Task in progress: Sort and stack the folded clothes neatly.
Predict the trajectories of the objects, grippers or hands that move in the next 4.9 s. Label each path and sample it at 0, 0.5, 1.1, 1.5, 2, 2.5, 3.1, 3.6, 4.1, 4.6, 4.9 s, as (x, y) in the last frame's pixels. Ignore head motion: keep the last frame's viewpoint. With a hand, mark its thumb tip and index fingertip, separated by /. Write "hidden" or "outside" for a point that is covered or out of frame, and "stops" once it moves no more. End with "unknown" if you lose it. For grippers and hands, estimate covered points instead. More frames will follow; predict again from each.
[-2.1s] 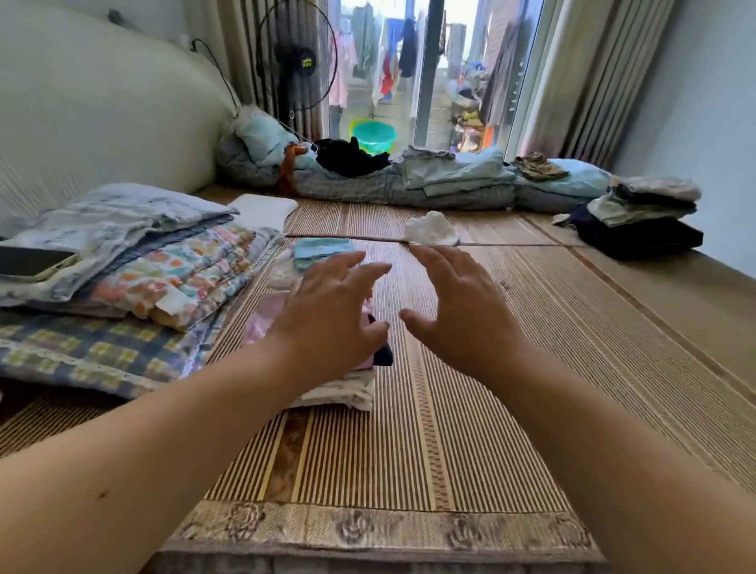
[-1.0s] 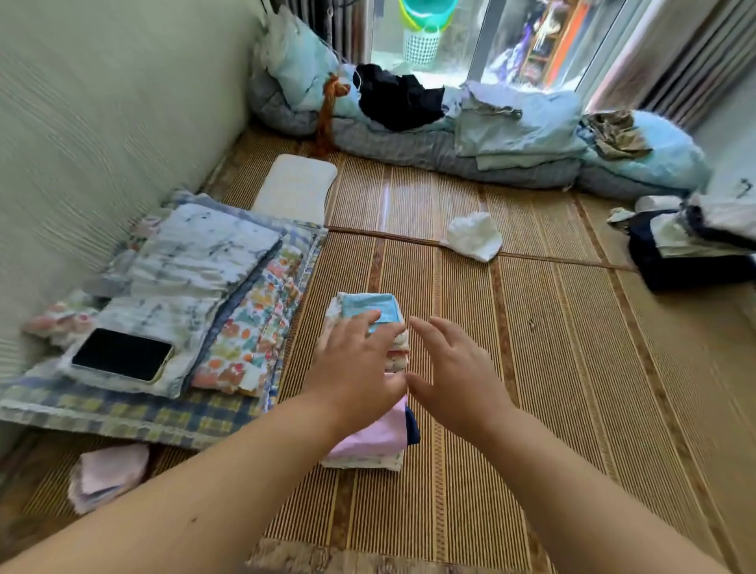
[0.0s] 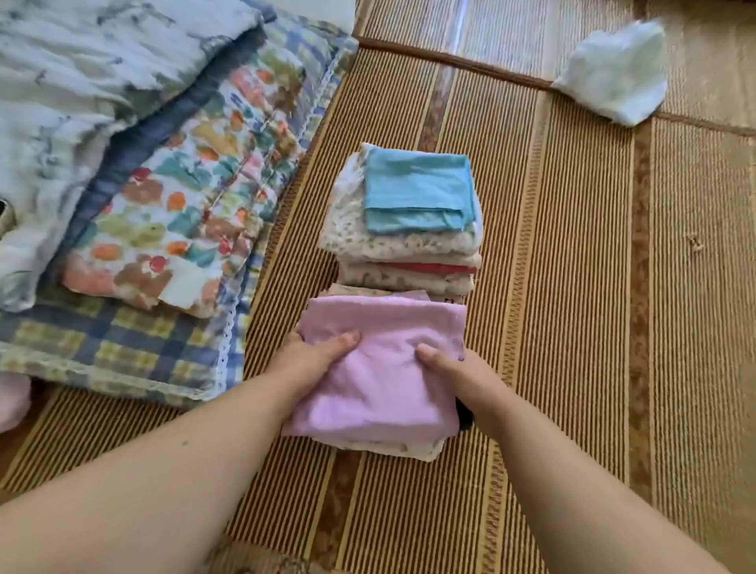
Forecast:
pink-topped stack of folded clothes: (380, 372) (383, 379) (456, 391) outside outside outside outside outside outside outside outside
left hand: (363, 329)/(318, 334) (369, 342)/(352, 353) (440, 349)/(438, 356) outside outside outside outside outside outside outside outside
right hand: (408, 352)/(413, 354) (422, 336)/(403, 360) (551, 352)/(494, 355) outside outside outside outside outside outside outside outside

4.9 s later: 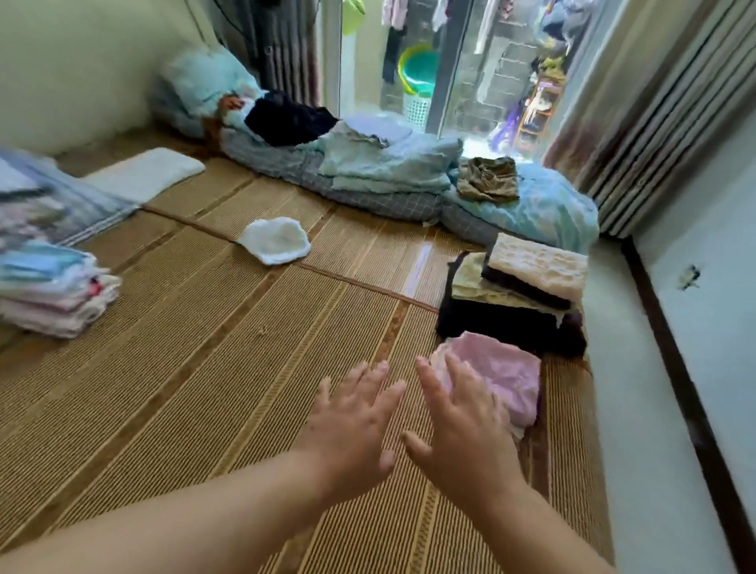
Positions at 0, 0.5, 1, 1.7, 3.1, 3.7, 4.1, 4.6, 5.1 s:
blue-topped stack of folded clothes: (50, 288) (50, 288) (50, 288) (50, 288) (62, 328) (302, 532) (384, 561) (493, 479) (478, 448)
left hand: (400, 440)/(405, 367) outside outside (23, 259)/(4, 234) (35, 303)/(87, 318) (289, 481)/(325, 480) (370, 509)/(389, 499) (484, 451)/(476, 450) (475, 423)/(429, 395)
right hand: (395, 461)/(422, 370) outside outside (25, 259)/(89, 256) (65, 308)/(99, 311) (318, 524)/(356, 500) (423, 552)/(432, 529) (530, 461)/(509, 458) (507, 435)/(534, 425)

